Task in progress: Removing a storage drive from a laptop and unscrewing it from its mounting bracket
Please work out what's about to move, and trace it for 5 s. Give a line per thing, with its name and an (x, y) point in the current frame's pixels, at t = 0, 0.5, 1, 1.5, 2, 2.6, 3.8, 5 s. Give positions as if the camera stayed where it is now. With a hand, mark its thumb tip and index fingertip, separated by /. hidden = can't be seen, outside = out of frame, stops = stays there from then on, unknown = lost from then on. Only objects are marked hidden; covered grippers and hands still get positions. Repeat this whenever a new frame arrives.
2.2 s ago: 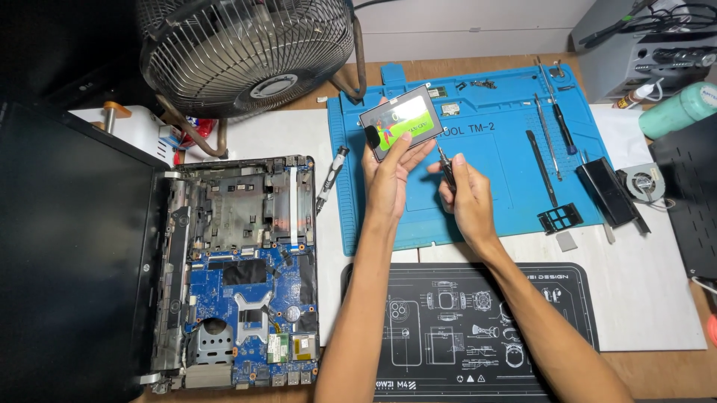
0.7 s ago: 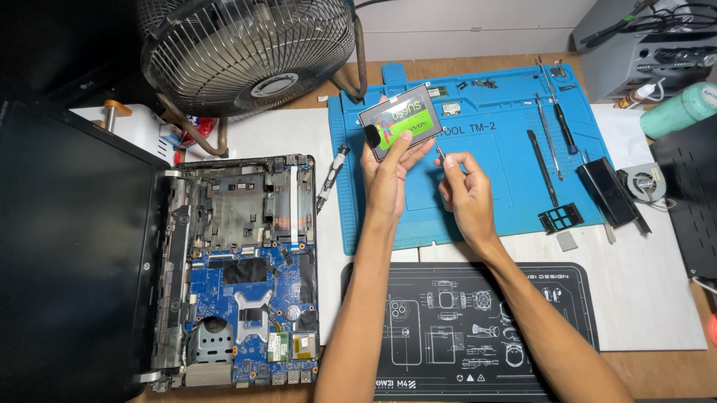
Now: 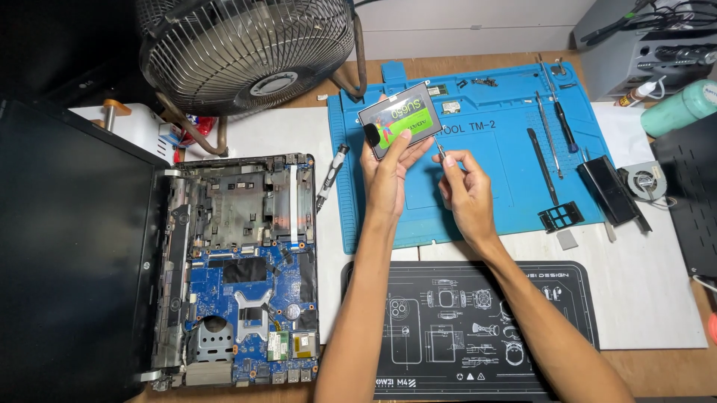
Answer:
ADATA SSD with green label in metal bracket: (400, 121) (392, 120) (370, 118) (343, 120) (317, 124) (329, 125) (405, 118) (405, 118)
small black precision screwdriver: (445, 160) (443, 159) (433, 174) (408, 168) (374, 134) (365, 135) (462, 167) (450, 174)
left hand: (410, 127)/(388, 109) (402, 125)/(383, 110) (381, 130)/(360, 111) (360, 130)/(337, 118) (332, 134)/(311, 127) (344, 134)/(319, 124) (401, 129)/(398, 127) (409, 130)/(404, 127)
right hand: (448, 159)/(434, 161) (445, 160)/(433, 162) (428, 173)/(428, 157) (405, 172)/(401, 149) (375, 142)/(366, 126) (372, 149)/(364, 130) (452, 165)/(458, 153) (439, 175)/(445, 163)

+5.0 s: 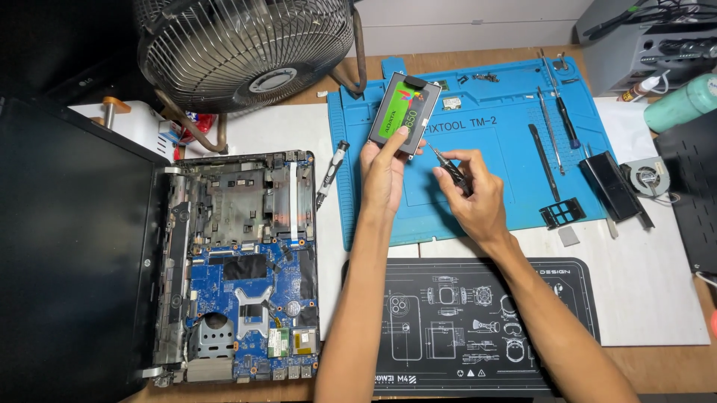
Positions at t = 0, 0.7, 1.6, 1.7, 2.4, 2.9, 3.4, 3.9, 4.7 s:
left hand: (409, 126)/(404, 123) (408, 126)/(409, 133) (406, 125)/(408, 133) (407, 125)/(409, 133) (406, 126)/(407, 133) (406, 127)/(407, 137) stops
right hand: (439, 172)/(445, 159) (439, 173)/(444, 162) (438, 175)/(438, 163) (438, 174)/(437, 163) (436, 177)/(436, 166) (438, 176)/(432, 171) (442, 164)/(433, 183) (429, 181)/(451, 160) (430, 180)/(451, 166)

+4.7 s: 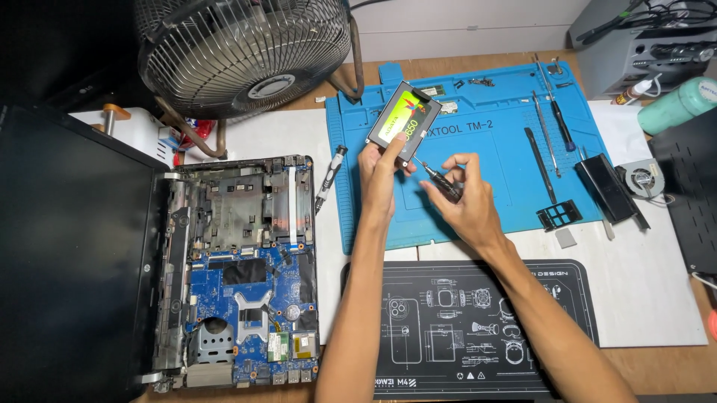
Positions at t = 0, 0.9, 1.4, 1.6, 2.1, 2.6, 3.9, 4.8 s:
ADATA SSD with green label in metal bracket: (404, 121) (402, 122) (402, 122) (402, 121) (402, 122) (401, 121) (402, 122) (342, 126)
left hand: (404, 134)/(407, 144) (404, 132)/(410, 142) (398, 132)/(402, 141) (400, 130)/(404, 138) (400, 130)/(403, 138) (400, 131)/(404, 139) (405, 134)/(409, 143) (352, 137)/(369, 149)
right hand: (427, 184)/(448, 170) (425, 185)/(437, 171) (431, 181)/(436, 167) (429, 179)/(430, 176) (423, 186)/(435, 167) (427, 183)/(431, 175) (435, 177)/(428, 181) (421, 180)/(430, 171)

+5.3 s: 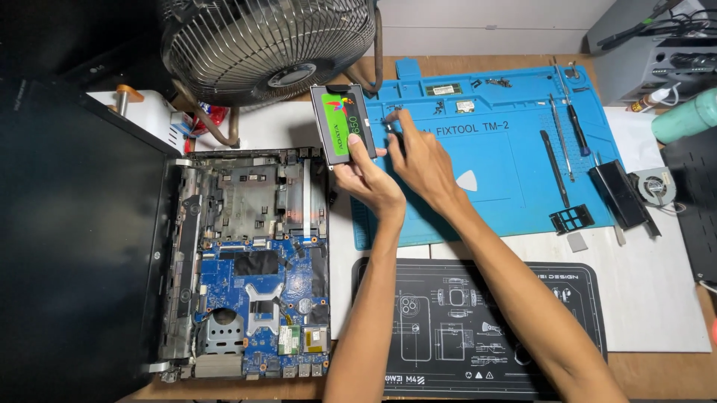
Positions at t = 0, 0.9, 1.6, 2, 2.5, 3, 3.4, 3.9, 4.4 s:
ADATA SSD with green label in metal bracket: (343, 124) (373, 114) (400, 117) (399, 116) (396, 116) (404, 119) stops
small black precision screwdriver: (393, 134) (402, 156) (451, 171) (457, 170) (454, 173) (459, 172) (459, 170) (461, 170) (465, 167)
left hand: (354, 140)/(359, 138) (377, 135)/(393, 148) (391, 124)/(401, 133) (388, 122)/(398, 129) (406, 118)/(395, 117) (416, 122)/(399, 117) (414, 123)/(399, 119) stops
right hand: (392, 140)/(386, 122) (396, 155)/(389, 143) (441, 170)/(444, 155) (449, 169)/(451, 154) (444, 171)/(445, 158) (449, 166)/(447, 154) (449, 166)/(448, 153) (451, 167)/(450, 154) (456, 161)/(455, 149)

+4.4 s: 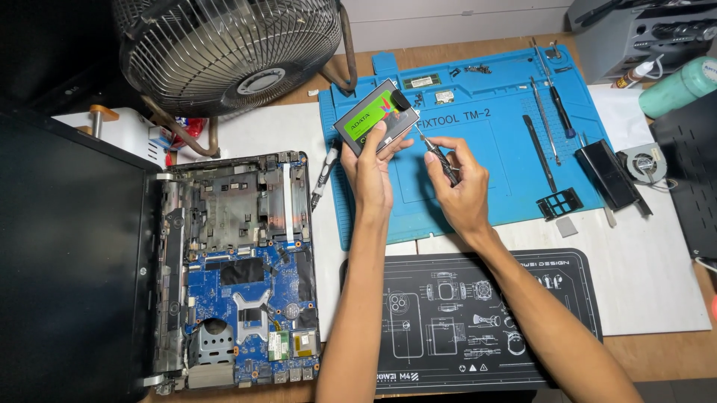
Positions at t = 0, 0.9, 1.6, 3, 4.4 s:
right hand: (431, 155)/(429, 142) (441, 147)/(422, 149) (449, 140)/(422, 158) (424, 159)/(438, 148) (426, 158)/(437, 147)

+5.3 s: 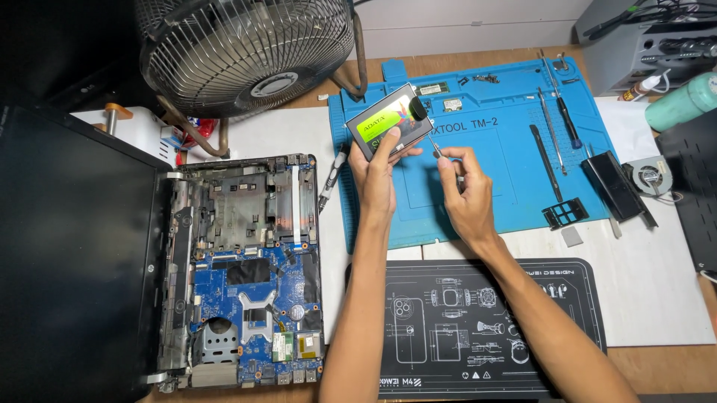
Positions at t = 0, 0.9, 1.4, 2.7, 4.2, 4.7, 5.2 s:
ADATA SSD with green label in metal bracket: (390, 123) (373, 123) (336, 129) (326, 129) (412, 138) (417, 144) (417, 145)
small black precision screwdriver: (447, 165) (443, 168) (406, 169) (370, 143) (474, 162) (464, 169) (461, 172)
left hand: (400, 126)/(388, 121) (385, 127)/(375, 122) (348, 133)/(332, 129) (337, 135)/(320, 129) (411, 125)/(415, 125) stops
right hand: (445, 161)/(438, 157) (439, 163)/(435, 159) (401, 170)/(396, 148) (372, 149)/(364, 131) (476, 147)/(465, 150) (433, 171)/(429, 159) (435, 177)/(430, 160)

